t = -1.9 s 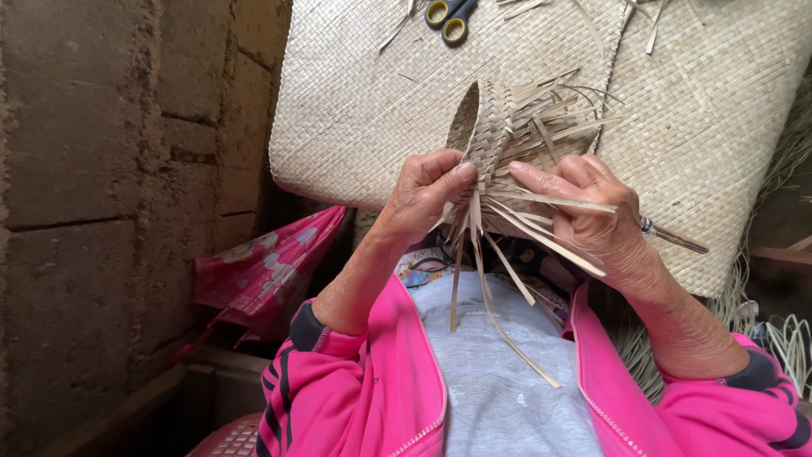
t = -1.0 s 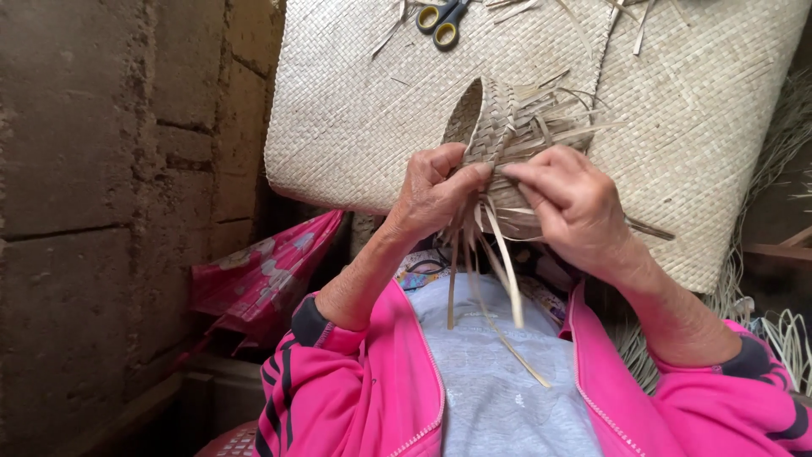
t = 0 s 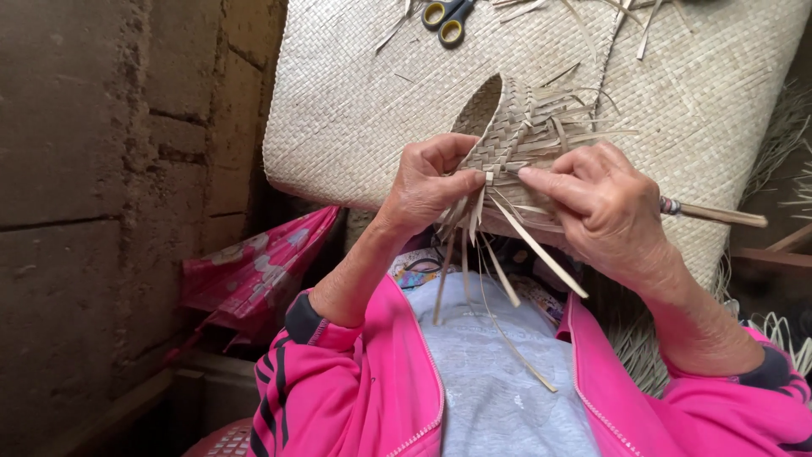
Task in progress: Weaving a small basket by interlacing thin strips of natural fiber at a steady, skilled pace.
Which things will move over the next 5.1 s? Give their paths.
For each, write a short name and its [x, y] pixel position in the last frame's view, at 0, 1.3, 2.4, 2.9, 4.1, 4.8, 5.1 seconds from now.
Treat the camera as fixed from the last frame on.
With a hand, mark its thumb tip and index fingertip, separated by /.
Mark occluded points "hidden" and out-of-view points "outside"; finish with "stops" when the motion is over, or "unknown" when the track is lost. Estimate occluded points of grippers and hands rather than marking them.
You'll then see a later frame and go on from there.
wooden-handled weaving tool: [683, 208] [686, 179] [648, 191] [644, 197] [650, 189] [655, 194] [659, 201]
left hand: [488, 182]/[487, 144] [475, 194]/[504, 148] [487, 201]/[483, 196] [487, 169]/[483, 159] [482, 179]/[476, 163] [489, 177]/[471, 145] [479, 168]/[470, 142]
right hand: [544, 185]/[521, 175] [528, 213]/[517, 191] [530, 185]/[507, 177] [520, 186]/[501, 174] [524, 176]/[509, 181] [522, 168]/[505, 168] [530, 175]/[502, 173]

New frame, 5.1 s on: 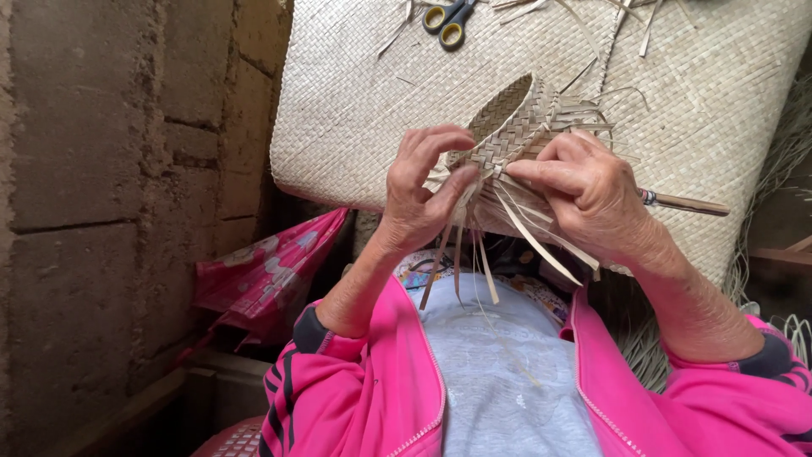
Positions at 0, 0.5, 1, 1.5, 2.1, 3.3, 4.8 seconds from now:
small woven fiber basket: [520, 143] [520, 145] [516, 145] [521, 145] [516, 147] [516, 148] [546, 153]
wooden-handled weaving tool: [662, 199] [672, 208] [673, 214] [680, 216] [679, 218] [638, 205] hidden
left hand: [482, 168]/[474, 142] [499, 185]/[497, 170] [493, 193]/[482, 143] [490, 189]/[489, 140] [489, 185]/[490, 178] [493, 150]/[480, 173] [510, 170]/[528, 146]
right hand: [533, 174]/[506, 172] [545, 181]/[501, 172] [557, 200]/[512, 174] [568, 202]/[524, 172] [570, 198]/[529, 170] [514, 201]/[516, 182] [646, 187]/[629, 185]

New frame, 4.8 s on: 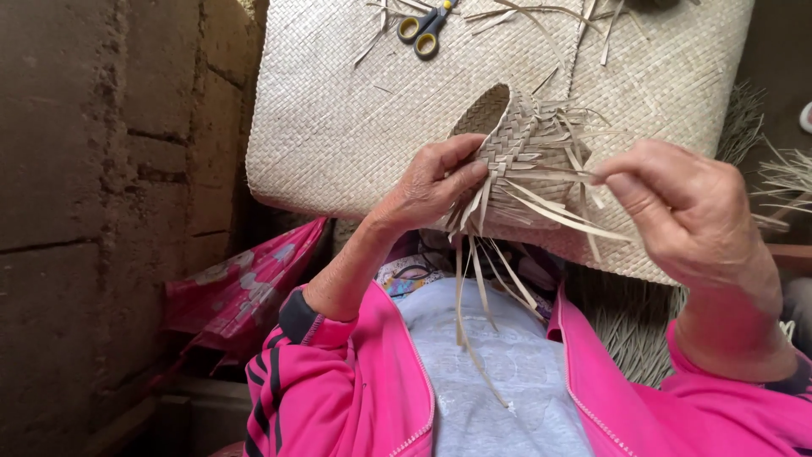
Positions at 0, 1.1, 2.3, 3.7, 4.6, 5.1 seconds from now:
small woven fiber basket: [514, 155] [519, 155] [510, 151] [498, 147] stops
wooden-handled weaving tool: hidden [708, 196] [647, 188] [623, 189] stops
left hand: [481, 172]/[497, 149] [490, 179]/[504, 144] [473, 194]/[491, 133] [482, 182]/[470, 167] [463, 184]/[456, 172] [467, 183]/[460, 171]
right hand: [607, 183]/[592, 182] [533, 201]/[527, 181] [520, 185]/[507, 180] [503, 176]/[490, 171] [502, 181]/[490, 175] [507, 183]/[493, 180]

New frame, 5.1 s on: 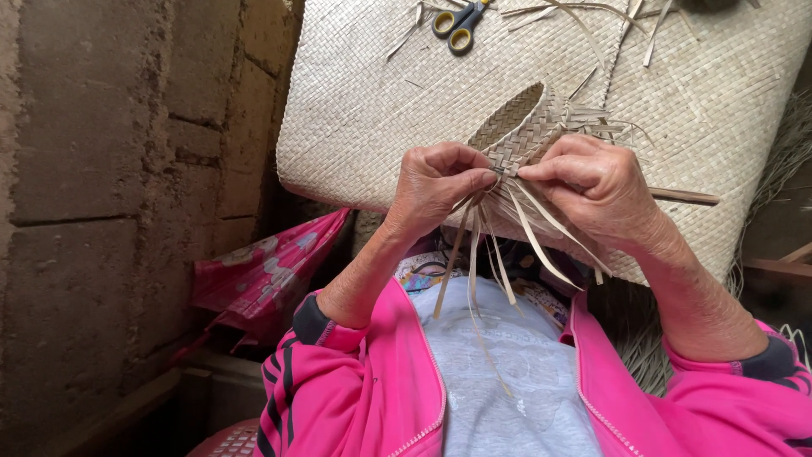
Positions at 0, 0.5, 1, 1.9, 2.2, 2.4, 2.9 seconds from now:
wooden-handled weaving tool: [664, 194] [667, 196] [682, 215] [706, 229] [704, 232] [704, 233] [703, 258]
left hand: [495, 182]/[488, 170] [491, 154]/[484, 145] [496, 165]/[492, 183] [493, 176]/[489, 187] [491, 170]/[490, 184] [492, 171]/[494, 184] [512, 176]/[481, 189]
right hand: [537, 185]/[523, 181] [539, 181]/[518, 178] [576, 213]/[519, 179] [589, 207]/[548, 175] [585, 206]/[547, 173] [577, 217]/[548, 172] [574, 242]/[547, 215]

